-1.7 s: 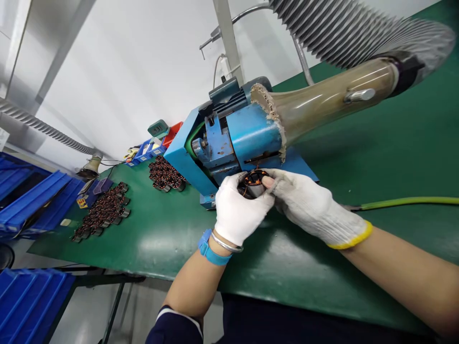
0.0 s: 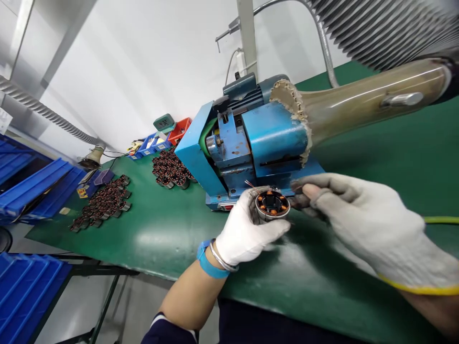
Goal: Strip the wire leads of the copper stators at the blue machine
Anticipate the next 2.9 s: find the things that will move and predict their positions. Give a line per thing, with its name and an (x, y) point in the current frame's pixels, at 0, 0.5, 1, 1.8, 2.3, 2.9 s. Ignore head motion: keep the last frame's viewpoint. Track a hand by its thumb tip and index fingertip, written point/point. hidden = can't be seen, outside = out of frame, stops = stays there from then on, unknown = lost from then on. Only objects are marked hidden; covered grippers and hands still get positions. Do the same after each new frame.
copper-wound stator: (272, 205) (264, 209) (271, 206) (274, 177) (278, 177) (276, 207)
left hand: (293, 225)/(271, 192) (289, 217)/(256, 196) (304, 215)/(265, 192) (317, 173)/(275, 172) (322, 181)/(276, 176) (296, 226)/(277, 186)
right hand: (303, 185)/(298, 183) (305, 181)/(313, 179) (293, 186)/(294, 186) (282, 177)/(273, 167) unknown

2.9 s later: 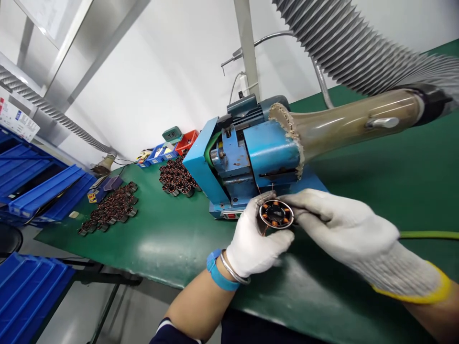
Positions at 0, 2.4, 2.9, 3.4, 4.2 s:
copper-wound stator: (275, 215) (158, 222) hidden hidden hidden
copper-wound stator: hidden hidden (173, 194) (242, 225) (278, 185)
left hand: (294, 234)/(276, 196) (164, 235)/(149, 232) (180, 196)/(176, 192) (258, 239)/(227, 206) (291, 190)/(279, 179)

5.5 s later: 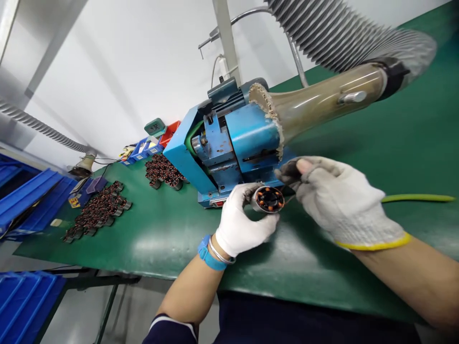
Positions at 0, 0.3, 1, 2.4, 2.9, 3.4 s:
copper-wound stator: (269, 200) (258, 184) (258, 170) (256, 189) (255, 174) (257, 178)
left hand: (277, 212)/(263, 187) (279, 194)/(251, 173) (281, 176)/(254, 162) (278, 194)/(249, 176) (275, 176)/(251, 165) (282, 180)/(253, 168)
right hand: (292, 161)/(294, 166) (250, 195)/(253, 173) (260, 176)/(251, 162) (259, 185)/(258, 177) (255, 170)/(255, 169) (256, 177)/(258, 171)

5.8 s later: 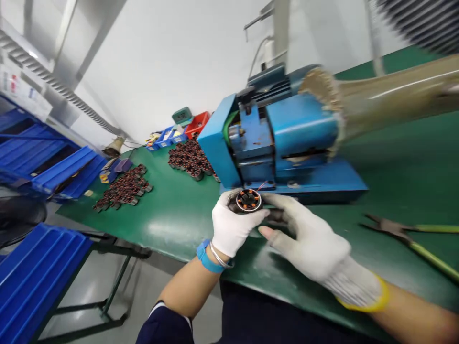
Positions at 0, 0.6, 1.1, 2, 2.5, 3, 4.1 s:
copper-wound stator: (247, 201) (296, 171) (304, 169) (285, 193) (286, 199) (292, 190) (300, 180)
left hand: (267, 212)/(242, 193) (332, 182)/(286, 167) (335, 187)/(291, 166) (309, 200)/(275, 180) (308, 201)/(281, 186) (327, 201)/(290, 172) (344, 182)/(293, 173)
right hand: (261, 222)/(260, 196) (290, 174)/(288, 162) (296, 177)/(294, 164) (321, 178)/(330, 182) (320, 174)/(328, 179) (288, 198)/(296, 176) (301, 187)/(301, 168)

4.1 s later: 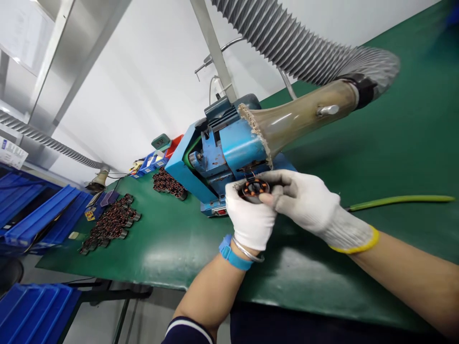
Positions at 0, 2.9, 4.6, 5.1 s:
copper-wound stator: (255, 189) (250, 203) (179, 245) hidden
left hand: (284, 185)/(250, 183) (274, 207)/(246, 188) (186, 247)/(173, 240) (189, 193)/(182, 195)
right hand: (252, 196)/(255, 179) (267, 183)/(267, 180) unknown

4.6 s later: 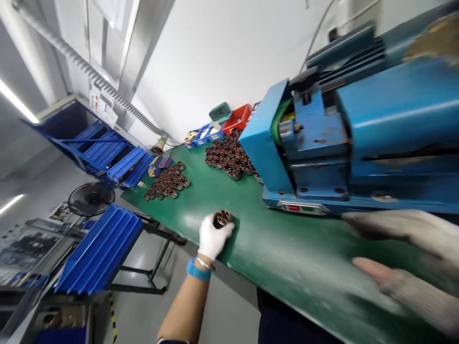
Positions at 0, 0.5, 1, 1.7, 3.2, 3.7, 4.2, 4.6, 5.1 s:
copper-wound stator: hidden (230, 175) (329, 238) (406, 200) (383, 218) (379, 223) (385, 229) (392, 207) (407, 175)
left hand: (230, 224)/(217, 212) (245, 171)/(235, 171) (351, 268)/(322, 228) outside/(385, 186) (428, 255)/(392, 193) (405, 246)/(373, 197) (407, 260)/(390, 208) (442, 233)/(379, 182) (456, 187)/(395, 160)

